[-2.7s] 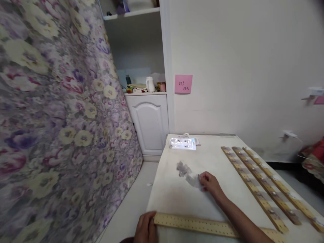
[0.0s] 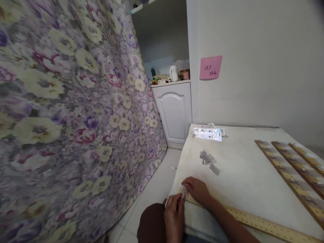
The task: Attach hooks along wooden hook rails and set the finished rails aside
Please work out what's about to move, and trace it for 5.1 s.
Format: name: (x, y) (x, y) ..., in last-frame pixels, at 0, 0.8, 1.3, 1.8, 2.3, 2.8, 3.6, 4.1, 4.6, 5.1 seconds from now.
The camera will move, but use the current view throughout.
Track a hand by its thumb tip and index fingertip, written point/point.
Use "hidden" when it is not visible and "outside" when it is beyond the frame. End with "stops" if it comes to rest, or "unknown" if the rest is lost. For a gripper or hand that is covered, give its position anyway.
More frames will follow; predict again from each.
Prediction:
perforated wooden rail: (238, 215) (238, 215) (238, 215) (238, 215) (238, 215) (243, 215) (234, 206) (232, 206) stops
clear adhesive hook: (184, 192) (185, 192) (185, 192) (186, 190) (189, 194) (188, 182) stops
clear adhesive hook: (215, 169) (215, 169) (215, 169) (215, 169) (215, 169) (215, 169) (215, 169) (215, 167) (212, 185) (203, 204)
left hand: (182, 200)/(184, 195) (183, 199)/(184, 196) (183, 198)/(185, 196) (184, 198)/(185, 197) (183, 199)/(183, 195) (177, 199)/(176, 190) (179, 199)/(178, 193) (181, 197)/(181, 192) (193, 198)/(198, 200) (201, 202)/(200, 203)
right hand: (187, 184)/(183, 185) (187, 192)/(184, 184) (187, 193)/(184, 184) (186, 193)/(183, 184) (188, 188)/(184, 182) (221, 217)/(217, 202) (216, 203)/(212, 196) (220, 171)/(220, 170) (217, 189)/(216, 192) (210, 204)/(206, 206)

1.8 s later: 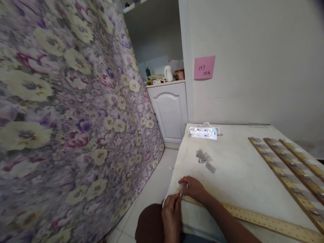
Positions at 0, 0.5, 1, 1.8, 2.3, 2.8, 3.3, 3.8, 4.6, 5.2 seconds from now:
perforated wooden rail: (235, 212) (235, 212) (239, 212) (230, 203) (228, 204) stops
clear adhesive hook: (181, 190) (184, 194) (183, 182) stops
clear adhesive hook: (211, 167) (211, 167) (211, 167) (211, 167) (211, 166) (208, 184) (200, 203) (202, 202) (188, 185) (189, 185)
left hand: (181, 198)/(182, 197) (180, 199)/(180, 195) (174, 200)/(173, 190) (176, 199)/(176, 194) (178, 198)/(178, 192) (190, 197)/(195, 199) (197, 201)/(197, 202) (200, 204)/(198, 200) (187, 199)/(188, 193) (188, 197)/(189, 191)
right hand: (183, 193)/(180, 184) (185, 188)/(181, 182) (218, 215)/(213, 200) (212, 202)/(208, 195) (216, 170)/(215, 168) (213, 187)/(212, 191) (206, 202)/(203, 205) (208, 200)/(203, 193) (192, 181)/(190, 180) (193, 181)/(191, 180)

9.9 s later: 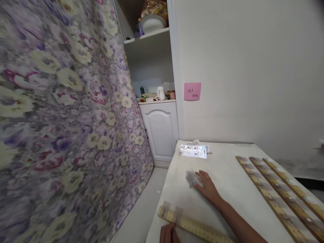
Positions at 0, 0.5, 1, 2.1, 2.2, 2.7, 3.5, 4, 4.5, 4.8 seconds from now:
perforated wooden rail: (212, 236) (212, 236) hidden (223, 242) stops
clear adhesive hook: hidden hidden (218, 194) outside outside outside outside outside (201, 238) (192, 223)
right hand: (196, 184)/(196, 174) (199, 190)/(194, 187) (221, 197)/(218, 199) (222, 237)/(224, 238) outside outside outside outside (204, 232)/(202, 230) (196, 216)/(191, 217)

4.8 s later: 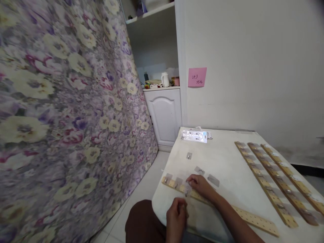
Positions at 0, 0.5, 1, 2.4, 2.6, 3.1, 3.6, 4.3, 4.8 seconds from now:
left hand: (187, 203)/(187, 206) (186, 198)/(187, 194) (187, 195)/(189, 192) (184, 195)/(188, 194) (184, 195)/(188, 194) (184, 195)/(188, 195) (185, 195)/(188, 193) (183, 195)/(184, 191) (184, 197)/(186, 194)
right hand: (191, 183)/(187, 184) (191, 183)/(188, 184) (190, 182)/(187, 183) (190, 185)/(188, 182) (189, 186)/(187, 182) (189, 188)/(187, 183) (189, 187)/(187, 180) (215, 190)/(211, 185) (214, 183)/(212, 186)

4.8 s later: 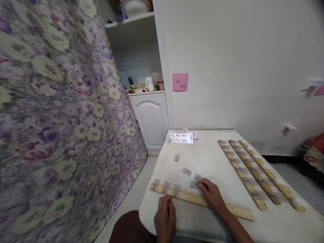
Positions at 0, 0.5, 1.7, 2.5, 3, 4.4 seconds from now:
clear adhesive hook: (194, 184) (190, 194) (188, 195) (188, 195) (187, 195) (188, 192)
left hand: (171, 203)/(173, 199) (180, 207)/(182, 200) (183, 204)/(186, 200) stops
right hand: (200, 184)/(198, 187) (191, 189)/(188, 192) (189, 189)/(185, 188) (190, 190)/(185, 187) (188, 191)/(184, 188) (197, 180)/(194, 179)

